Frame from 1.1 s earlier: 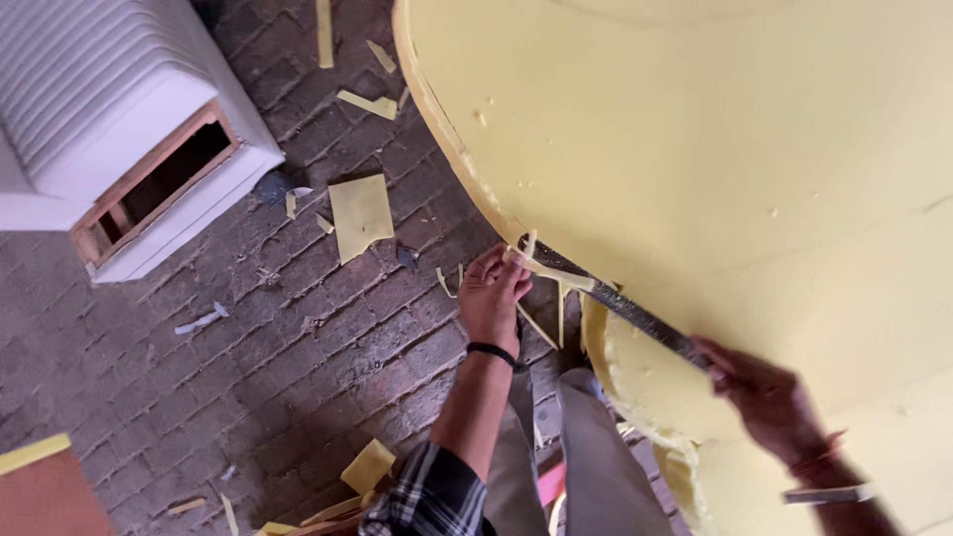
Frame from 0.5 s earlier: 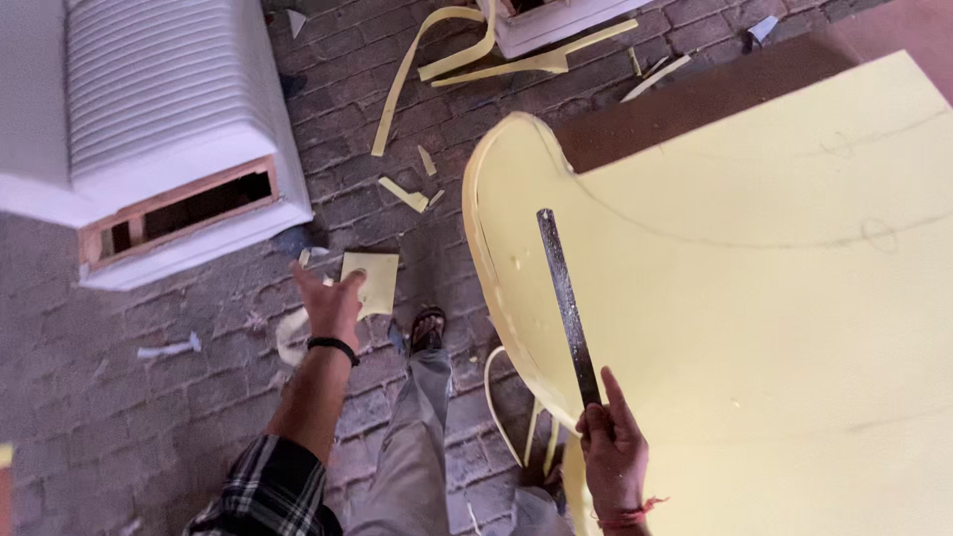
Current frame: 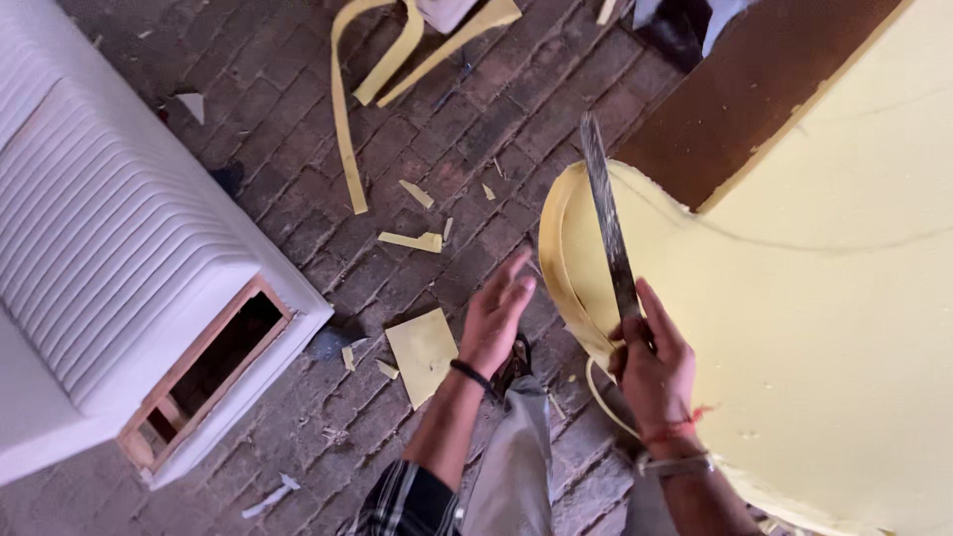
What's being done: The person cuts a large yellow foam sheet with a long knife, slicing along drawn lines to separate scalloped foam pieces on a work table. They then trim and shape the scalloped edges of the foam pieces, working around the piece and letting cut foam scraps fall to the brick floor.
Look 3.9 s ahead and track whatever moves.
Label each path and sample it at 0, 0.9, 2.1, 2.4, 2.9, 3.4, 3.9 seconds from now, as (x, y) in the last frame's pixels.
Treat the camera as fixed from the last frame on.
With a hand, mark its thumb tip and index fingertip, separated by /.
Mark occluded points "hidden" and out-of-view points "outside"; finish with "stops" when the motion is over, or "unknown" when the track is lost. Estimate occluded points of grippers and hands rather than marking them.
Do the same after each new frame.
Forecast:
long metal knife blade: (609, 223) (575, 230) (581, 287) (604, 328) (637, 386) (853, 385) outside
thin yellow foam strip: hidden hidden (553, 277) (549, 298) (548, 342) hidden hidden
left hand: (526, 281)/(523, 251) (555, 275)/(552, 239) (546, 326)/(544, 293) (545, 320)/(541, 291) (556, 329)/(537, 307) (513, 368)/(495, 326) (639, 351)/(642, 259)
right hand: (630, 320)/(639, 281) (623, 376)/(625, 328) (670, 401)/(661, 361) (688, 423)/(677, 379) (725, 467)/(719, 418) (882, 528)/(877, 484) outside

